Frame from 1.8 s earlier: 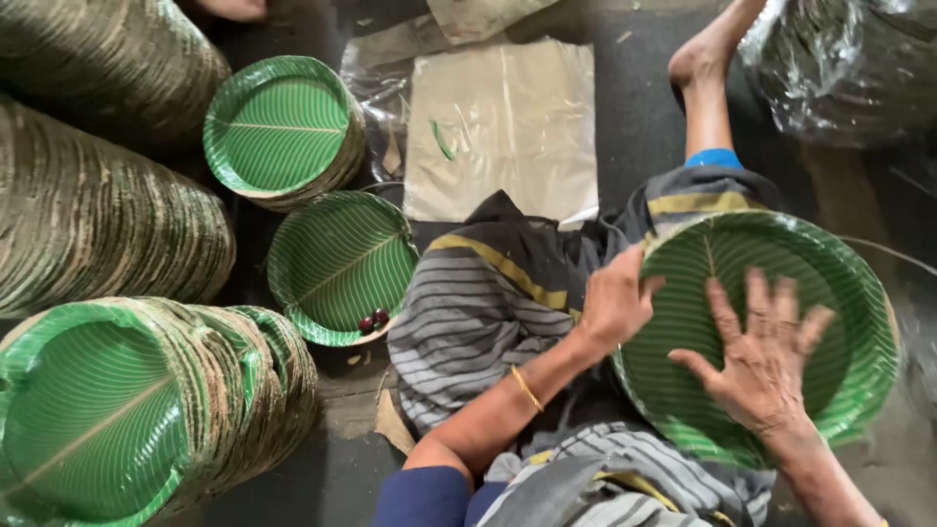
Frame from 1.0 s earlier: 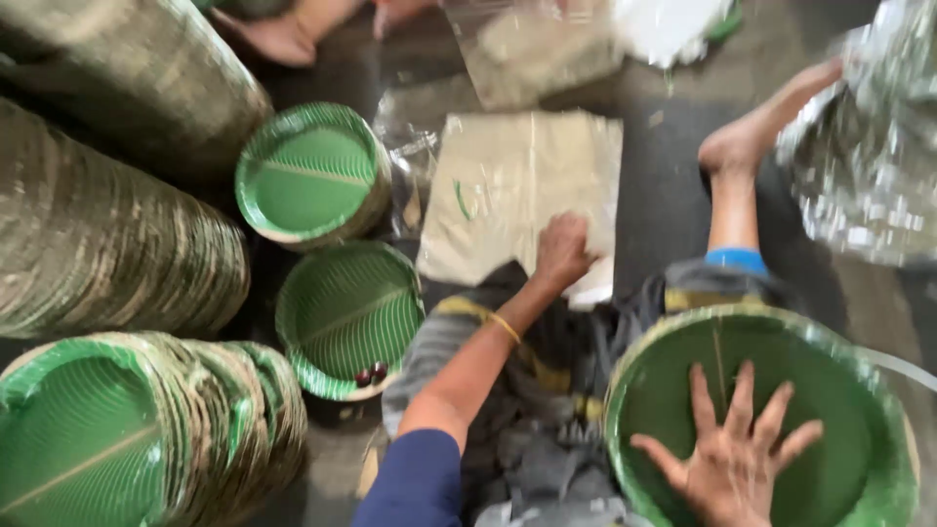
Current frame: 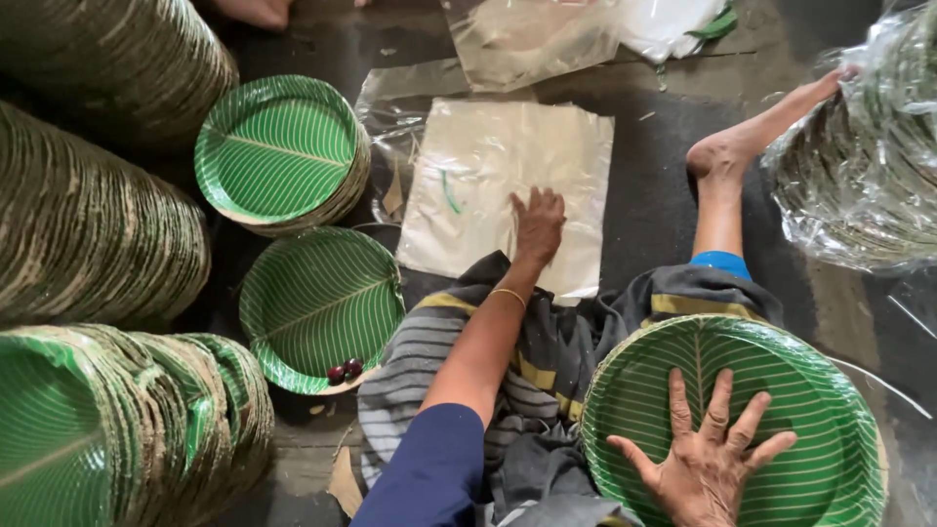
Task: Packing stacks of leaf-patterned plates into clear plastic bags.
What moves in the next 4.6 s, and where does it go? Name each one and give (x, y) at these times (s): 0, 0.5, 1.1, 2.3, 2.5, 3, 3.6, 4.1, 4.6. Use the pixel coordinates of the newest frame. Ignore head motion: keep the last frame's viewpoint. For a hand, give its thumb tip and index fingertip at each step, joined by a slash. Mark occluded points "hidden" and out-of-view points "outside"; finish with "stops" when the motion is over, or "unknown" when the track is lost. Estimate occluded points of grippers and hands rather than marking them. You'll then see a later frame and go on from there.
clear plastic bag: (507, 193) (503, 199) (509, 208) (516, 202) (638, 262) (690, 435) (709, 436) (750, 454) (742, 450)
left hand: (561, 214)/(558, 196) (546, 182)/(546, 191) (562, 268)/(540, 228) (540, 141)/(543, 152) (625, 237)/(631, 230) outside/(647, 523) (589, 518)/(600, 486) (736, 520)/(717, 483) (634, 344)/(628, 355)
right hand: (613, 443)/(674, 376) (617, 439)/(675, 371) (616, 447)/(676, 374) (616, 434)/(681, 365) (630, 428)/(688, 369) (825, 492)/(793, 447) (777, 479)/(784, 489) (738, 477)/(714, 481) (768, 486)/(758, 493)

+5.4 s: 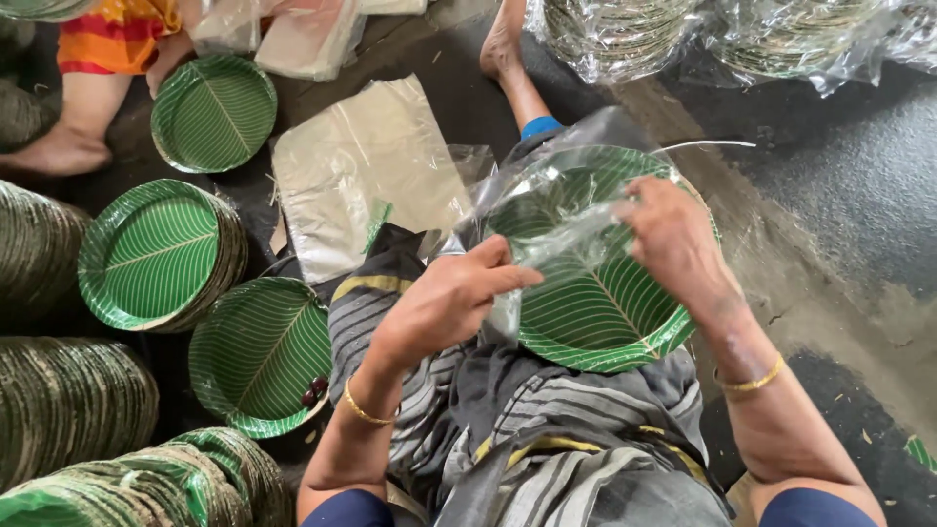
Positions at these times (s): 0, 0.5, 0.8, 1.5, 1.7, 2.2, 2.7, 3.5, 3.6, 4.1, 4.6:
stack of green leaf-patterned plates: (600, 259) (600, 259) (600, 259) (598, 279) (600, 268) (632, 291) (634, 284) (631, 164) (628, 178) (616, 229) (585, 253)
clear plastic bag: (564, 212) (586, 60) (576, 71) (564, 163) (559, 150) (630, 228) (626, 222) (634, 161) (632, 173) (617, 224) (586, 244)
left hand: (488, 293)/(535, 271) (417, 119)/(408, 104) (464, 158)/(467, 149) (490, 225)/(484, 238) (501, 219)/(494, 217) (532, 364)/(519, 353) (544, 331)/(519, 332) (465, 148)/(456, 148) (473, 173)/(466, 174) (484, 295)/(487, 281) (505, 271)/(502, 258)
right hand: (641, 233)/(612, 211) (707, 128)/(718, 123) (664, 147)/(663, 121) (678, 195)/(657, 164) (686, 186)/(649, 127) (752, 266)/(760, 261) (748, 269)/(752, 263) (839, 130)/(836, 118) (824, 156)/(830, 148) (664, 285)/(669, 264) (659, 271)/(655, 266)

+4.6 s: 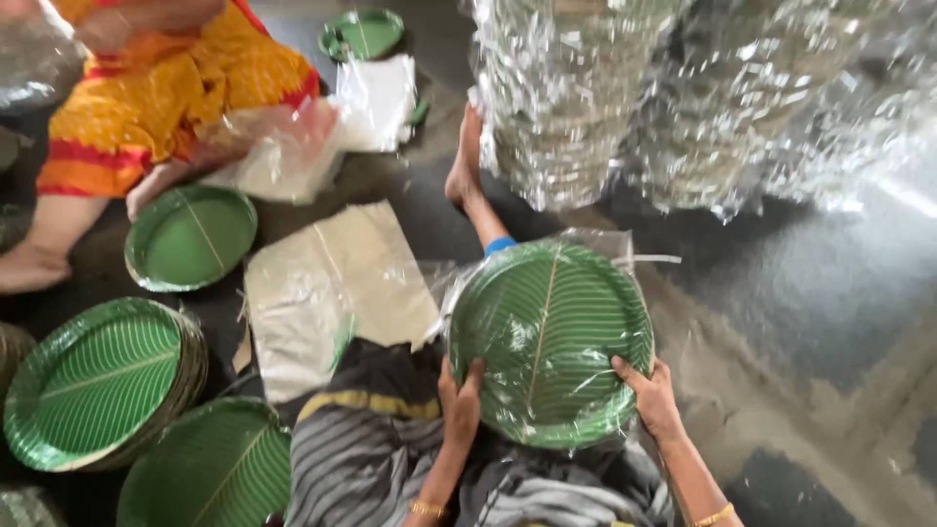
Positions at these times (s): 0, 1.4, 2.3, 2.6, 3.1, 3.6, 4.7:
green leaf-patterned plate: (92, 384) (92, 384) (92, 384) (92, 384) (134, 366) (293, 366) hidden
left hand: (477, 361)/(474, 349) (399, 414)/(391, 416) (361, 400)/(357, 400) (223, 375)/(215, 374) (203, 372)/(204, 370) (334, 386)/(348, 382) outside
right hand: (619, 358)/(615, 352) (491, 415)/(367, 378) (453, 395)/(456, 407) (503, 438)/(497, 433) (540, 402)/(544, 415) (423, 361)/(387, 314) unknown

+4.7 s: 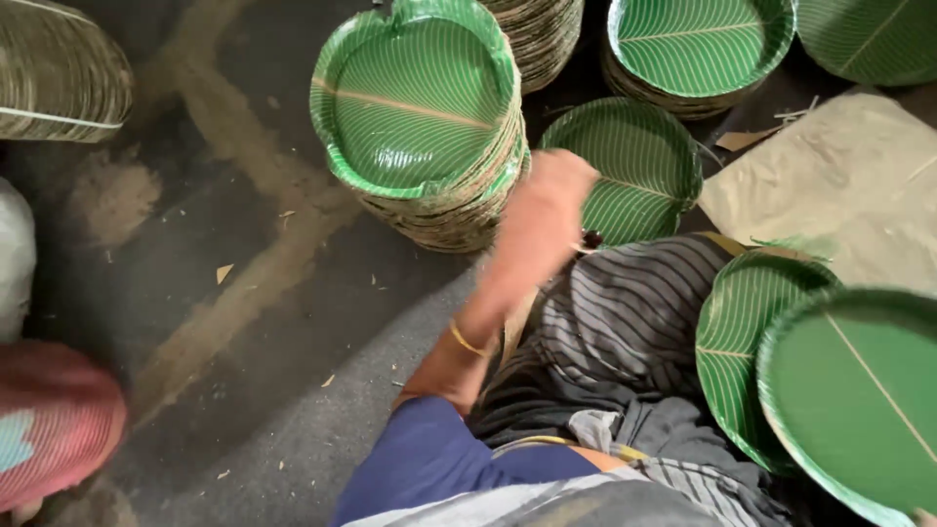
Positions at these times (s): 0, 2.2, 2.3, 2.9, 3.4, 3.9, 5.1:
green leaf-patterned plate: hidden hidden (648, 176) (631, 194) hidden hidden hidden
bent green leaf-patterned plates: (414, 100) (415, 125) (417, 130) (438, 157) (764, 318) (748, 318) (718, 297)
left hand: (578, 199)/(589, 180) (409, 158)/(407, 171) (406, 164)/(406, 175) (380, 240)/(383, 215) (710, 406)/(707, 403) (711, 387)/(742, 303) (692, 390)/(735, 325)

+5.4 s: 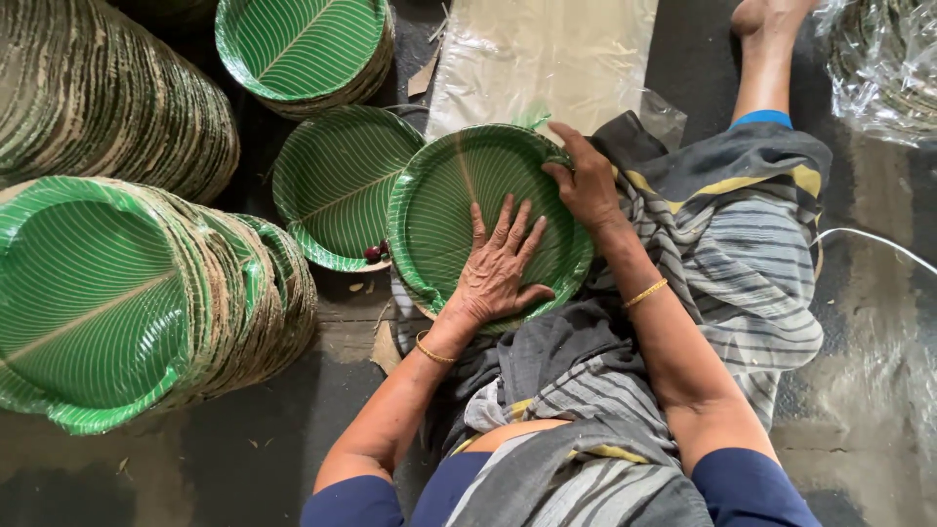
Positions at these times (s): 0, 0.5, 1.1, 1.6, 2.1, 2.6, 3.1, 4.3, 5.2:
bent green leaf-patterned plates: (490, 224) (490, 223) (481, 218) (476, 239) (472, 224) (482, 227) (481, 226) (588, 195) (627, 176)
small bunch of green leaf-patterned plates: (302, 32) (302, 32) (302, 32) (302, 32) (302, 32) (302, 32) (302, 32) hidden (298, 1)
left hand: (556, 296)/(540, 218) (554, 294)/(540, 219) (544, 259)/(514, 197) (522, 245)/(480, 190) (533, 254)/(496, 190) (551, 285)/(529, 212) (553, 285)/(528, 213) (495, 222)/(477, 216) (347, 78)/(346, 75)
right hand: (549, 165)/(552, 127) (553, 157)/(560, 148) (559, 218)/(565, 205) (562, 213)/(571, 219) (555, 196)/(562, 197) (537, 163)/(532, 137) (513, 163)/(532, 146) (676, 202)/(655, 191) (692, 214)/(692, 173)

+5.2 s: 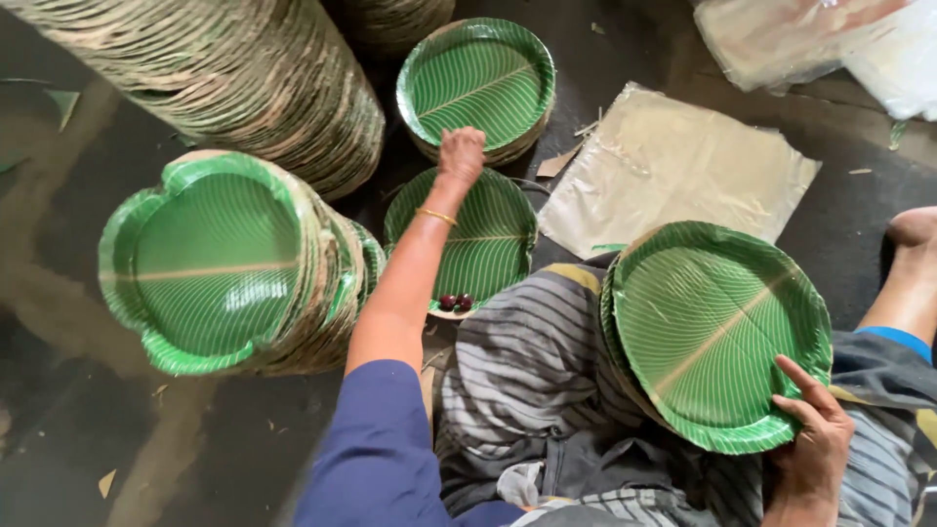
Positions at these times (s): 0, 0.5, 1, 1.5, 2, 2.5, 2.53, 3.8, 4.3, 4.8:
bent green leaf-patterned plates: (717, 337) (692, 352) (688, 354) (686, 361) (681, 367) (684, 405) (686, 428) (824, 452) (803, 451) (802, 448)
small bunch of green leaf-patterned plates: (476, 85) (475, 59) (477, 70) (471, 73) (479, 66) (853, 337) (895, 399) outside outside outside
left hand: (479, 148)/(479, 145) (473, 102)/(480, 88) (488, 137)/(487, 136) (487, 134)/(491, 135) (491, 126)/(489, 106) (664, 386)/(678, 384) (674, 427)/(693, 420) (708, 441)/(743, 420) (719, 467)/(736, 424) (709, 459)/(733, 434)
right hand: (777, 403)/(788, 362) (762, 407)/(763, 369) (752, 407)/(756, 368) (751, 414)/(753, 375) (749, 418)/(751, 380) (762, 400)/(767, 371) (770, 402)/(772, 377) (736, 484)/(813, 427) (684, 495)/(781, 432) (692, 498)/(774, 439)

